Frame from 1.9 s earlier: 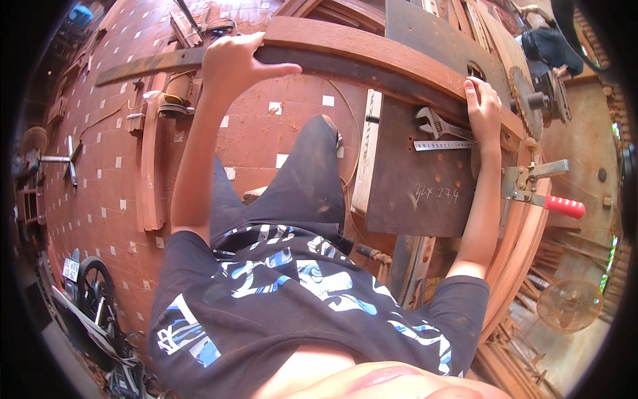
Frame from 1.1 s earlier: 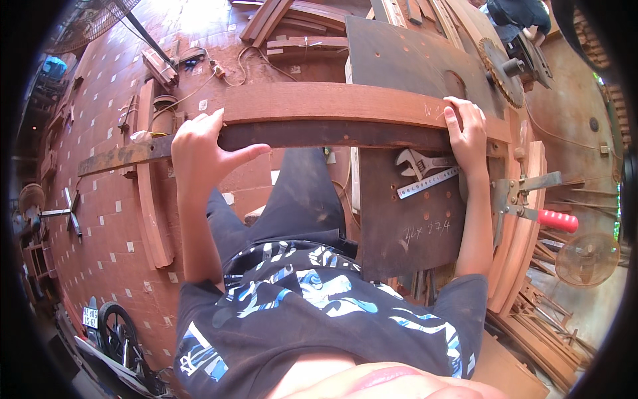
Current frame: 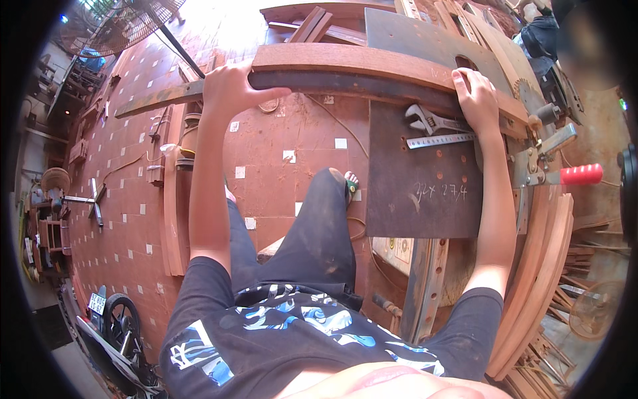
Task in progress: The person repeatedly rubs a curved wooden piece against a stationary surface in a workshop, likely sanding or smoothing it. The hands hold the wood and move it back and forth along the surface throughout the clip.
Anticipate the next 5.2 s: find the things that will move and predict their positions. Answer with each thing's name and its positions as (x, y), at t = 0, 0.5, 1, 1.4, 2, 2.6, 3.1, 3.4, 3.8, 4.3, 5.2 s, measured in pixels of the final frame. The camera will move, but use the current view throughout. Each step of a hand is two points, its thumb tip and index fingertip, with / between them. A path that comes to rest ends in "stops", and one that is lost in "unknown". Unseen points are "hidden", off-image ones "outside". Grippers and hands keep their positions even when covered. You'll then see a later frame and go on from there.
long reddish wooden plank: (389, 65) (402, 49) (397, 36) (392, 35) (381, 49) (348, 106) (355, 189) (354, 194) (367, 127) (368, 34) outside
dark metal sliding saw table with fence: (424, 125) (425, 116) (425, 102) (428, 107) (431, 142) (407, 211) (401, 280) (396, 280) (415, 223) (429, 131) (413, 51)
left hand: (286, 97)/(247, 66) (291, 76)/(251, 52) (300, 61)/(258, 37) (311, 63)/(267, 35) (281, 93)/(236, 85) (241, 162)/(201, 122) (218, 229)/(174, 181) (214, 231)/(166, 179) (223, 179)/(182, 125) (235, 79)/(197, 54) (252, 10)/outside
right hand: (456, 74)/(460, 71) (460, 58)/(464, 55) (462, 48)/(464, 43) (463, 48)/(467, 47) (472, 64)/(474, 61) (475, 118)/(477, 107) (484, 194)/(489, 180) (485, 196)/(492, 183) (487, 133)/(494, 120) (472, 43)/(479, 42) outside

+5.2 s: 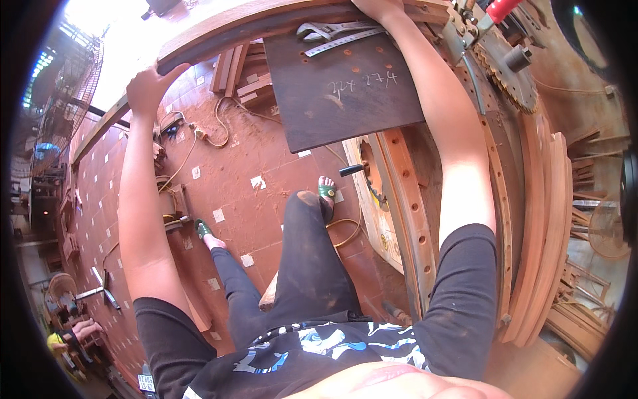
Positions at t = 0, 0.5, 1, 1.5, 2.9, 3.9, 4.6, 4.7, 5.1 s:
long reddish wooden plank: (279, 5) (296, 4) (308, 36) (323, 98) (348, 192) (352, 172) (349, 153) (350, 149) (357, 138)
dark metal sliding saw table with fence: (339, 55) (334, 53) (357, 86) (378, 156) (392, 239) (402, 232) (401, 213) (402, 208) (399, 197)
left hand: (189, 68)/(152, 57) (195, 69)/(163, 61) (203, 112)/(175, 109) (215, 187)/(174, 171) (244, 265)/(194, 243) (236, 240)/(188, 221) (227, 225)/(172, 193) (227, 221)/(169, 184) (215, 214)/(153, 165)
right hand: outside outside (369, 20)/(371, 10) (400, 75)/(402, 59) (424, 179)/(439, 137) (421, 159)/(443, 117) (426, 143)/(444, 100) (429, 139)/(445, 99) (432, 132)/(438, 104)

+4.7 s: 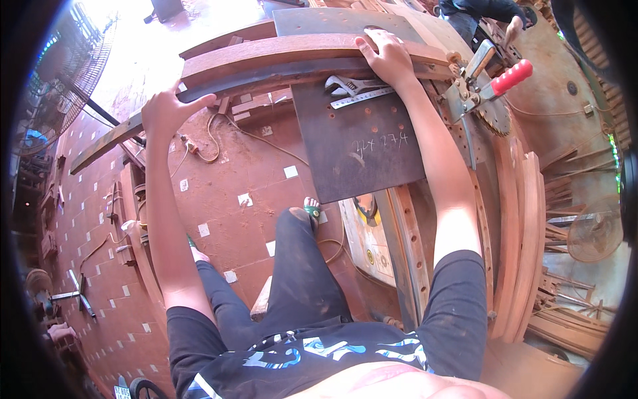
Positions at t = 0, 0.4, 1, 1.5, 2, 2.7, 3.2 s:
long reddish wooden plank: (307, 47) (311, 40) (313, 44) (314, 51) (311, 60) (306, 69) (302, 67)
dark metal sliding saw table with fence: (351, 98) (349, 94) (349, 93) (348, 98) (350, 103) (344, 98) (339, 92)
left hand: (214, 100)/(179, 81) (208, 93)/(175, 62) (209, 92)/(180, 64) (210, 97)/(181, 70) (218, 107)/(186, 79) (219, 126)/(182, 89) (219, 126)/(183, 84)
right hand: (357, 41)/(369, 30) (356, 33)/(363, 31) (354, 34)/(361, 33) (358, 41)/(364, 36) (359, 51)/(364, 47) (364, 59)/(365, 56) (364, 58)/(366, 56)

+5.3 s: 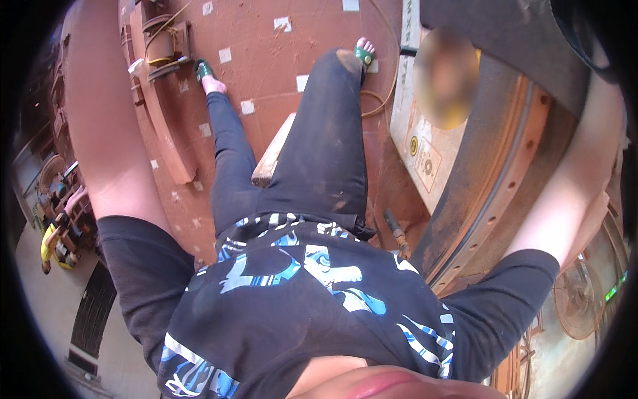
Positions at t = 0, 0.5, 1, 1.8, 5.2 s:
dark metal sliding saw table with fence: hidden hidden (491, 10) (483, 163) (478, 2)

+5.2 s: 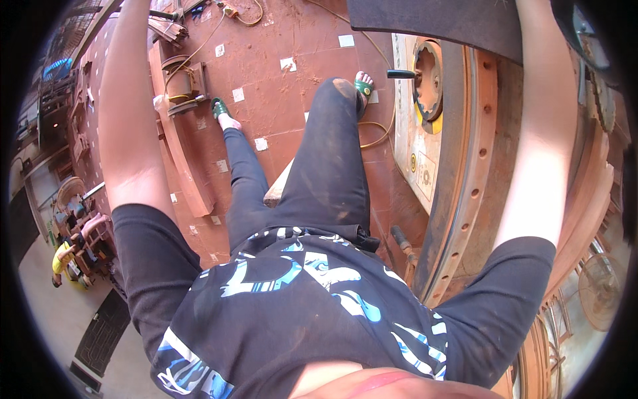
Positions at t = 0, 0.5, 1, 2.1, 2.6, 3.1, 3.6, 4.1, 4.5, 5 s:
long reddish wooden plank: hidden hidden outside (374, 70) (466, 31) hidden hidden hidden outside outside
dark metal sliding saw table with fence: (444, 18) (448, 28) (451, 91) (419, 206) (444, 157) (448, 93) (443, 27) outside outside outside

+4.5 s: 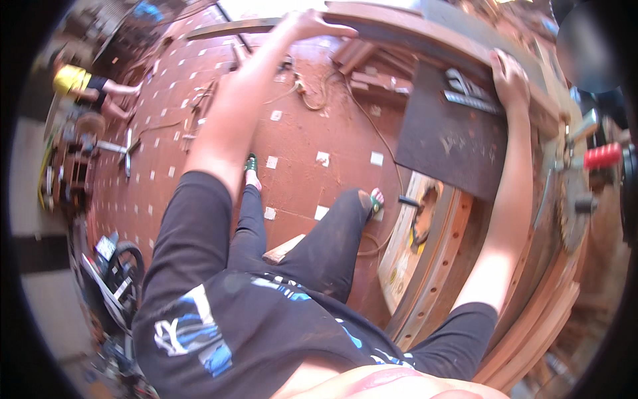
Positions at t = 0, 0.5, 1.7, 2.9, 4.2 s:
long reddish wooden plank: (449, 35) (448, 50) (403, 215) (419, 207) (446, 178)
dark metal sliding saw table with fence: (459, 110) (464, 112) (424, 285) (432, 266) (438, 244)
left hand: (355, 40)/(329, 16) (357, 50)/(320, 33) (304, 228)/(261, 193) (304, 202)/(255, 177) (305, 156)/(265, 123)
right hand: (494, 54)/(499, 51) (500, 70)/(504, 66) (491, 244)/(499, 226) (483, 238)/(497, 216) (499, 207)/(504, 189)

